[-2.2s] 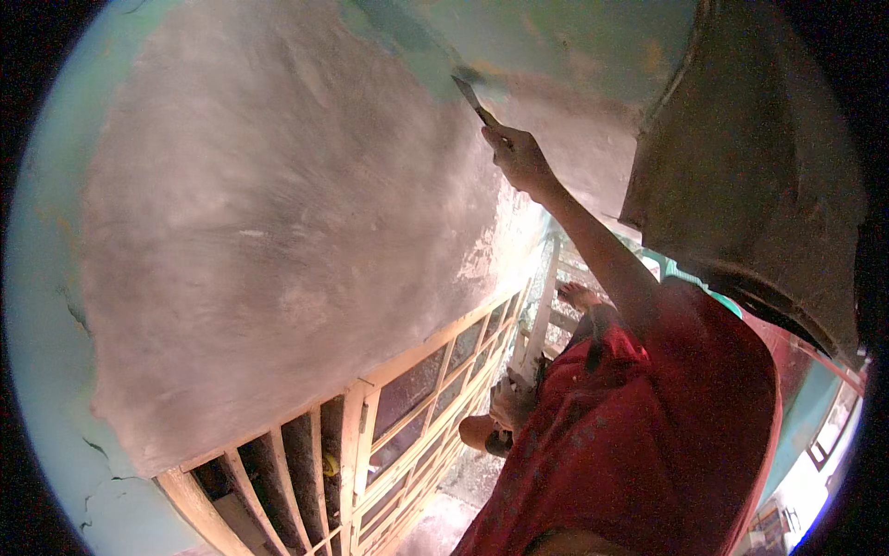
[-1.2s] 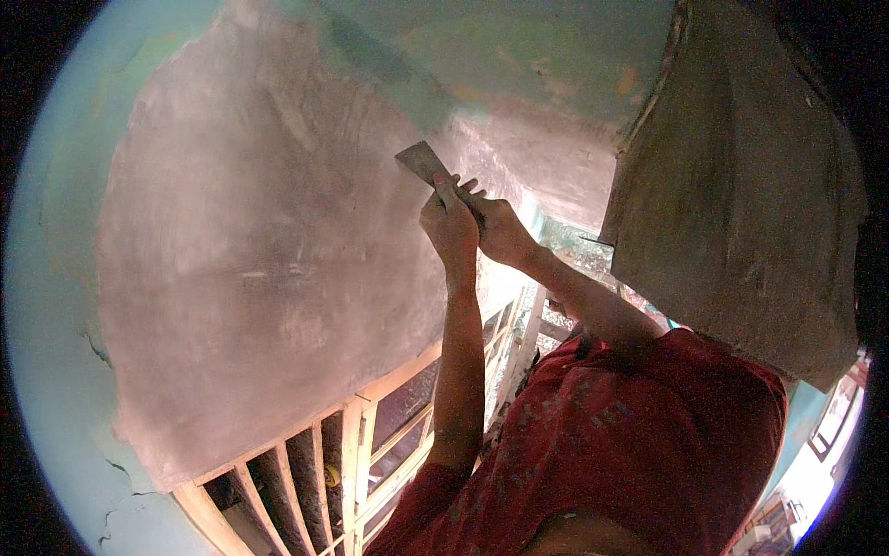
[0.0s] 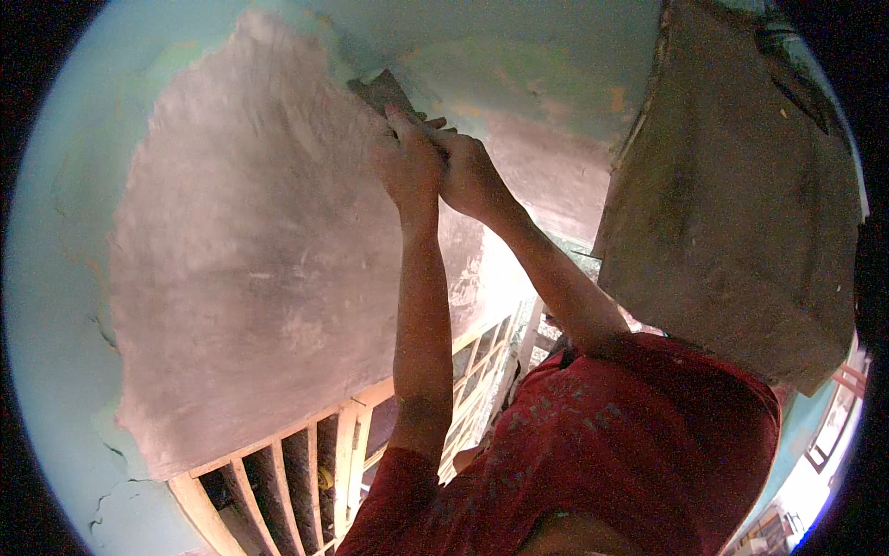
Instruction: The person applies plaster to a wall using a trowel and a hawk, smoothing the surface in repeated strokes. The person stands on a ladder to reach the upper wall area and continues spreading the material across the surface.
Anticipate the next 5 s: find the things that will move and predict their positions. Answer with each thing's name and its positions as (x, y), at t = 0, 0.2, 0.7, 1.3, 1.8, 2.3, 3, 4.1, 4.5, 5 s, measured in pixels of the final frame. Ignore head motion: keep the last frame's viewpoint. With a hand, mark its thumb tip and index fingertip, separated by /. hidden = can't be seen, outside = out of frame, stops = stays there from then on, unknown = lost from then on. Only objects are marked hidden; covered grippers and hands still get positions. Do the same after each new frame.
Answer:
metal putty knife: (393, 104) (407, 136) (381, 119) (339, 78) (386, 202) (637, 295) hidden (482, 237) (444, 171) (430, 163)
left hand: (408, 116)/(434, 129) (410, 136)/(429, 146) (400, 142)/(391, 143) (348, 98)/(320, 85) (393, 211)/(412, 224) (502, 390)/(505, 401) (494, 409)/(497, 407) (480, 354)/(474, 343) (425, 190)/(463, 177) (432, 178)/(447, 179)
right hand: (433, 165)/(427, 147) (438, 186)/(428, 166) (413, 178)/(407, 168) (373, 149)/(362, 127) (423, 245)/(411, 213) (634, 310)/(642, 314) (640, 401)/(652, 409) (515, 261)/(511, 239) (459, 208)/(452, 184) (453, 202)/(448, 182)

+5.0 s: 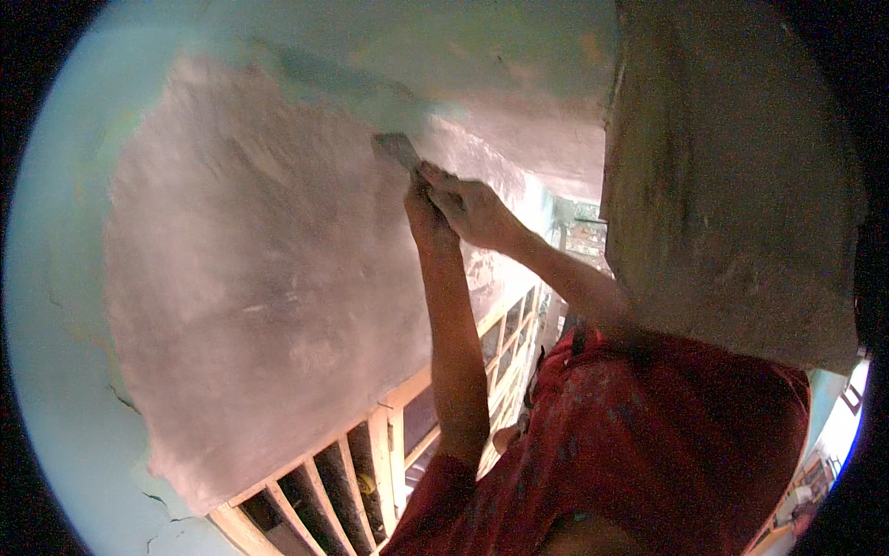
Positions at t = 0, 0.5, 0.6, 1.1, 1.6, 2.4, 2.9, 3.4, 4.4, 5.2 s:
metal putty knife: (407, 157) (393, 159) (398, 148) (369, 133) (326, 159) (304, 129) (288, 105) (258, 115) (204, 85) (222, 81)
left hand: (414, 171)/(430, 169) (402, 164)/(416, 165) (398, 158)/(412, 161) (371, 153)/(388, 152) (338, 160)/(353, 155) (318, 147)/(330, 140) (294, 122)/(318, 110) (257, 109)/(285, 94) (221, 68)/(251, 53) (240, 68)/(260, 56)
right hand: (437, 194)/(429, 174) (428, 192)/(426, 188) (425, 189)/(420, 181) (400, 170)/(388, 151) (369, 192)/(359, 166) (349, 182)/(348, 167) (328, 149)/(328, 139) (303, 152)/(303, 130) (253, 110)/(259, 97) (264, 117)/(263, 97)

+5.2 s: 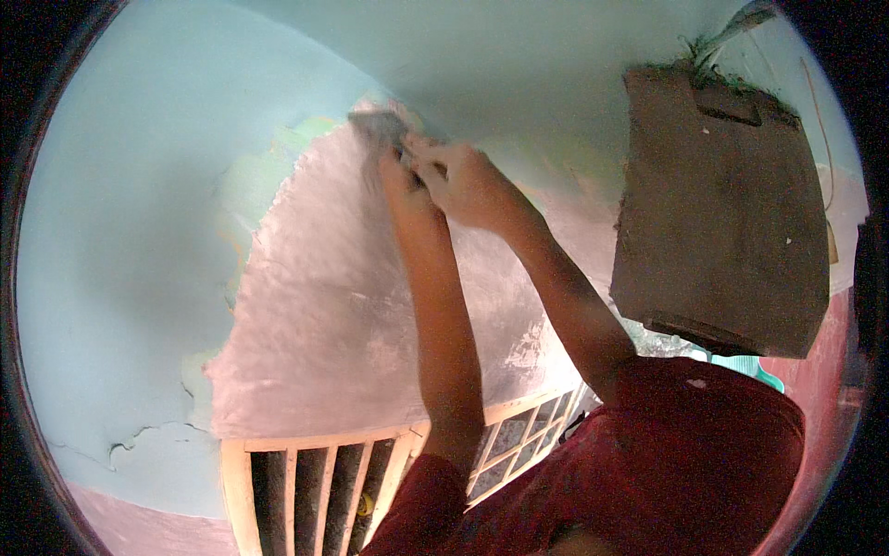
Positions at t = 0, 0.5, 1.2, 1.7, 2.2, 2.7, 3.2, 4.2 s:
metal putty knife: (388, 133) (375, 105) (355, 108) (379, 148) (376, 118) (405, 162) (404, 129) (398, 122)
left hand: (404, 131)/(414, 126) (365, 107)/(393, 104) (379, 128)/(389, 123) (395, 128)/(399, 119) (370, 121)/(402, 110) (404, 212)/(440, 204) (411, 140)/(429, 153) (416, 124)/(435, 143)
right hand: (414, 170)/(411, 156) (393, 131)/(396, 128) (389, 140)/(383, 126) (401, 155)/(398, 147) (410, 150)/(405, 133) (441, 193)/(426, 164) (445, 174)/(430, 152) (456, 165)/(441, 141)

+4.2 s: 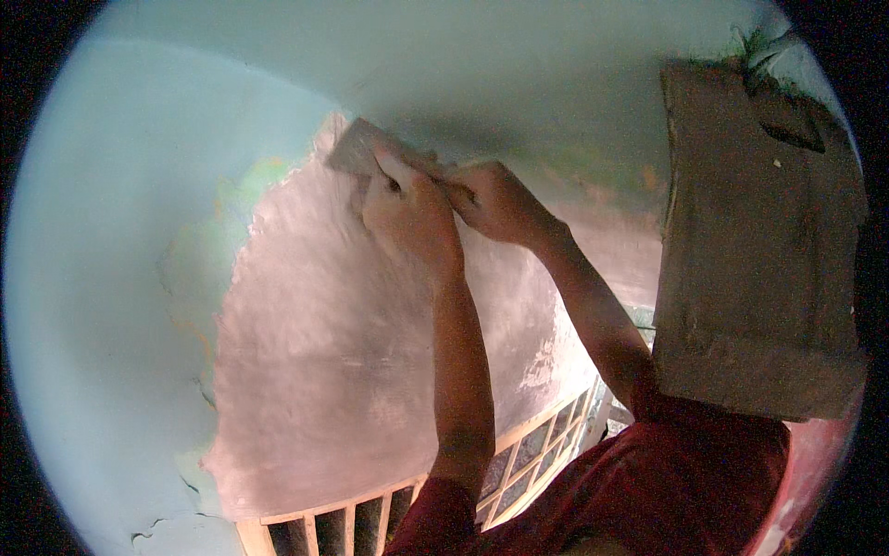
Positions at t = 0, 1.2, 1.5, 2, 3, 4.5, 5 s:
metal putty knife: (372, 153) (376, 168) (355, 142) (383, 150) (342, 146) (366, 158) (376, 190)
left hand: (392, 154)/(419, 172) (375, 152)/(408, 164) (365, 147)/(395, 162) (387, 144)/(396, 170) (356, 151)/(374, 175) (377, 170)/(370, 192) (379, 168)/(358, 181)
right hand: (447, 194)/(426, 168) (437, 195)/(416, 172) (423, 189)/(408, 168) (438, 190)/(418, 166) (404, 194)/(388, 170) (401, 211)/(392, 218) (394, 221)/(389, 232)

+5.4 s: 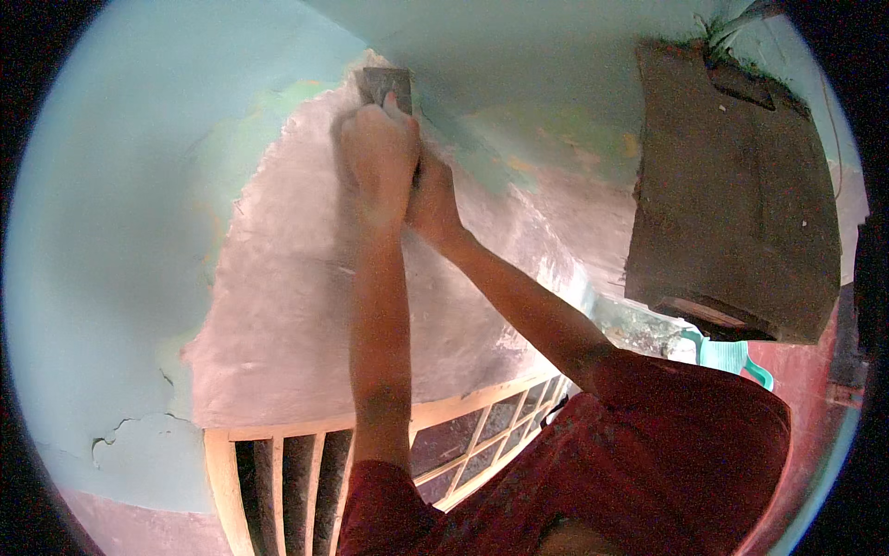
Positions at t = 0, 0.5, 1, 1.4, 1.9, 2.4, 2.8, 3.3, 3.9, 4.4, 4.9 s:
metal putty knife: (389, 93) (397, 106) (394, 102) (439, 112) (411, 96) (416, 96) (445, 166) (418, 149) (414, 103) (422, 124) (395, 98)
left hand: (395, 99)/(381, 122) (402, 135)/(404, 153) (404, 114)/(403, 143) (440, 212)/(451, 216) (519, 393)/(528, 394) (521, 402)/(526, 400) (535, 409)/(534, 409) (422, 235)/(454, 216) (429, 152)/(451, 135) (434, 155)/(432, 141) (432, 137)/(435, 131)
right hand: (390, 153)/(391, 142) (408, 144)/(405, 111) (413, 134)/(408, 103) (447, 162)/(447, 122) (429, 138)/(424, 101) (427, 134)/(426, 101) (463, 204)/(454, 171) (436, 183)/(428, 155) (422, 137)/(423, 128) (425, 137)/(423, 122) (405, 118)/(405, 114)

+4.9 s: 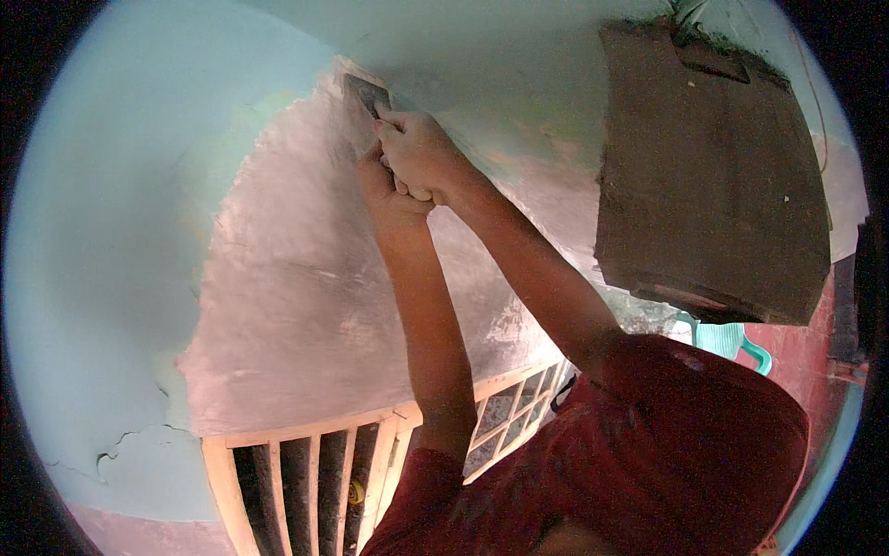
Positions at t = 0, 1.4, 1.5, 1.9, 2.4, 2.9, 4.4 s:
metal putty knife: (372, 101) (393, 113) (377, 119) (399, 120) (432, 134) (428, 115) (401, 133)
left hand: (411, 137)/(414, 130) (442, 161)/(423, 148) (429, 158)/(411, 146) (456, 222)/(438, 214) (492, 375)/(502, 369) (468, 384)/(477, 378) (418, 177)/(432, 153)
right hand: (383, 121)/(384, 117) (399, 138)/(400, 127) (389, 137)/(392, 121) (398, 157)/(408, 118) (447, 159)/(442, 130) (441, 137)/(433, 133) (406, 164)/(409, 146)

